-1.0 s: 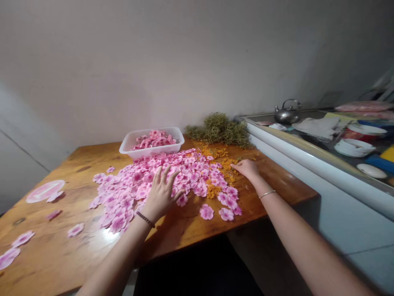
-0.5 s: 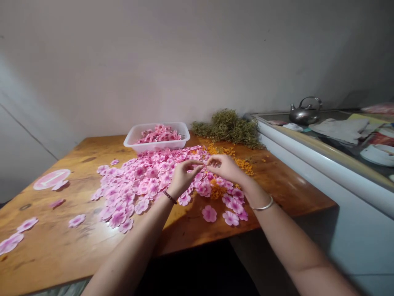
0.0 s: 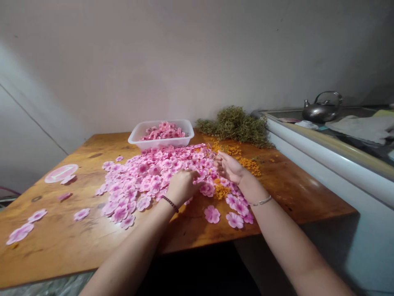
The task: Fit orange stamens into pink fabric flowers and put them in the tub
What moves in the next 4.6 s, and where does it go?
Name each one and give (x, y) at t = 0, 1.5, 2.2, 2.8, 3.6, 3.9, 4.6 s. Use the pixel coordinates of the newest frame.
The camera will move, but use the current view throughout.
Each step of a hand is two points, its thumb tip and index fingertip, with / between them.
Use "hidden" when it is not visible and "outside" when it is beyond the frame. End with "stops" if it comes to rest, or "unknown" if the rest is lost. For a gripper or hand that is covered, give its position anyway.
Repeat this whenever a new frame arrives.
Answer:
orange stamen: (215, 156) (210, 162) (210, 161) (207, 164) (211, 160) (210, 162) (204, 166)
left hand: (201, 179)/(198, 179) (203, 177)/(203, 175) (196, 172)/(196, 174) (205, 170)/(198, 168) (205, 174)/(204, 175) (201, 171)/(202, 169) (196, 173)/(191, 172)
right hand: (212, 154)/(217, 160) (201, 170)/(215, 165) (203, 170)/(214, 165) (199, 170)/(210, 167) (203, 165)/(216, 164) (201, 167)/(215, 164) (198, 172)/(208, 169)

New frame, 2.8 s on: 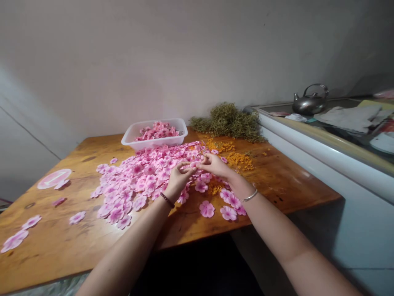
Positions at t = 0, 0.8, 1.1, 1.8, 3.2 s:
left hand: (199, 166)/(193, 165) (199, 171)/(199, 171) (195, 168)/(196, 166) (191, 170)/(185, 169) (189, 167)/(190, 166)

